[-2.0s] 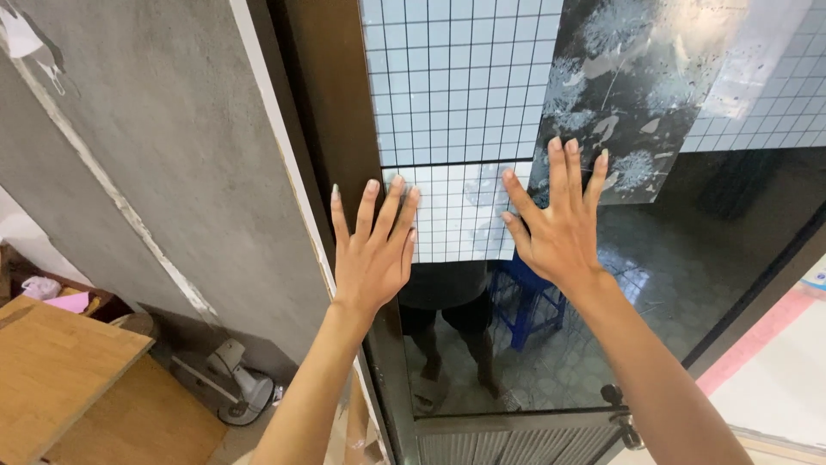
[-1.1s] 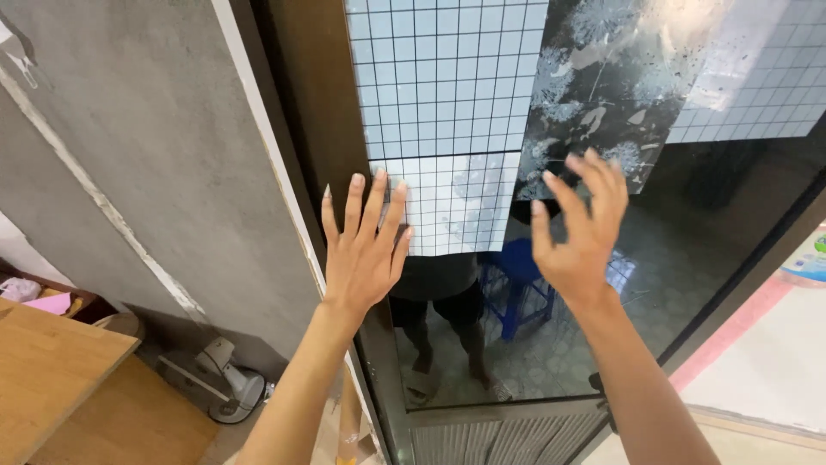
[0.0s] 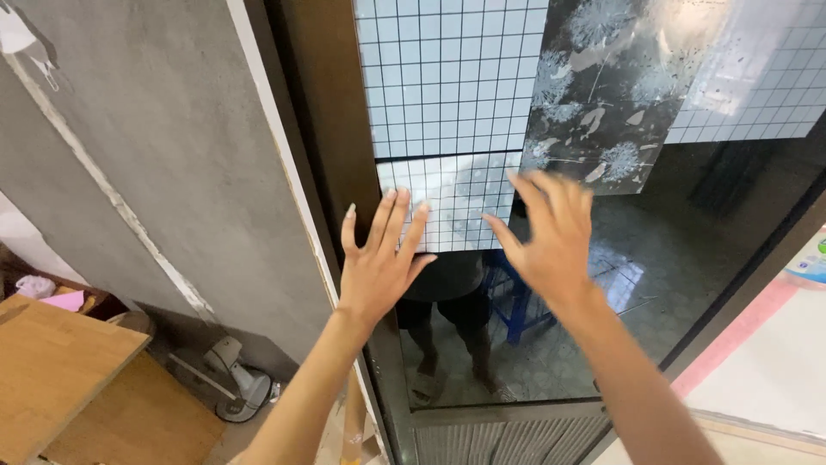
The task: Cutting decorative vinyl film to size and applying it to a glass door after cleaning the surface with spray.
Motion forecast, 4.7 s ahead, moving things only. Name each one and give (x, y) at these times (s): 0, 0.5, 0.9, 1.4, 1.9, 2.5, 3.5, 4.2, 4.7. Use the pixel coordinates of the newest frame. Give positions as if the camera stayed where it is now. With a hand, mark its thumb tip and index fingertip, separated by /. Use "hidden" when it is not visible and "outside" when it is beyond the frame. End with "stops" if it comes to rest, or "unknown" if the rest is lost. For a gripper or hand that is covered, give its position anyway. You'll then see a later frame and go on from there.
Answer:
small white grid-patterned vinyl piece: (447, 203) (444, 206) (445, 206) (445, 209) (481, 222) (496, 374) (459, 233) (452, 209) (449, 207)
left hand: (433, 248)/(426, 204) (425, 249)/(430, 227) (420, 250)/(417, 255) (407, 196)/(380, 165) (434, 213)/(427, 202) (463, 308)/(469, 316) (394, 204)/(397, 197) (388, 185)/(365, 183) (384, 183)/(359, 179)
right hand: (485, 215)/(512, 174) (479, 255)/(500, 235) (501, 283)/(517, 263) (498, 279)/(511, 261) (563, 236)/(527, 246) (543, 296)/(484, 273) (512, 193)/(512, 176) (512, 170)/(523, 166) (510, 164)/(520, 163)

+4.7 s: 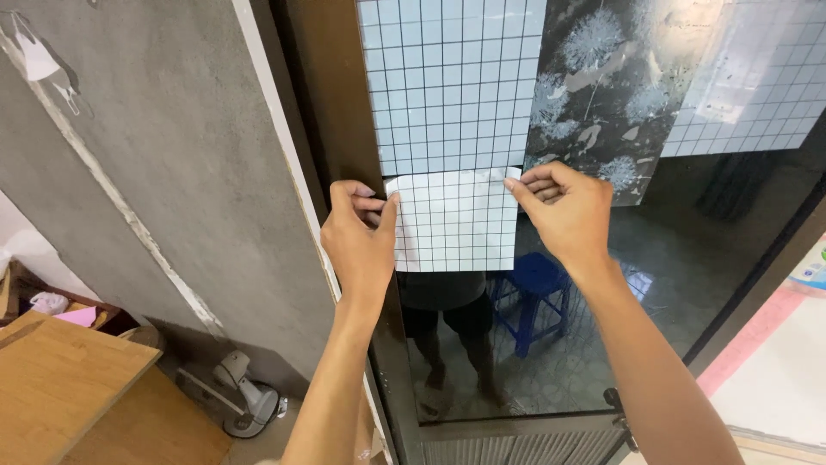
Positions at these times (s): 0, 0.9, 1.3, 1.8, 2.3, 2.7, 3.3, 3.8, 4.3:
left hand: (391, 199)/(368, 196) (432, 248)/(432, 206) (434, 250)/(432, 206) (437, 246)/(427, 200) (438, 245)/(422, 199) (438, 246)/(421, 198) (411, 185)/(364, 130) (407, 172)/(396, 134) (404, 170)/(396, 135)
right hand: (513, 179)/(522, 178) (467, 256)/(458, 216) (469, 258)/(463, 215) (472, 254)/(473, 207) (485, 226)/(484, 180) (487, 222)/(487, 177) (479, 185)/(504, 128) (463, 181)/(455, 147) (464, 176)/(453, 145)

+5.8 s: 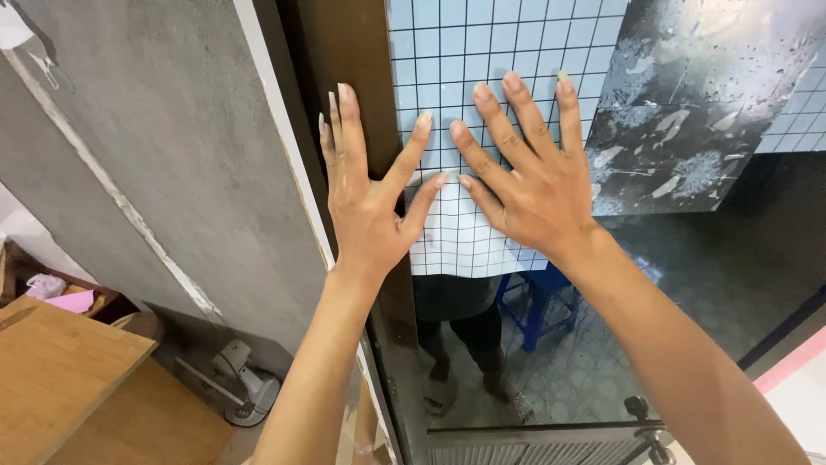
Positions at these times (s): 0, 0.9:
right hand: (454, 177)/(449, 121) (494, 289)/(497, 254)

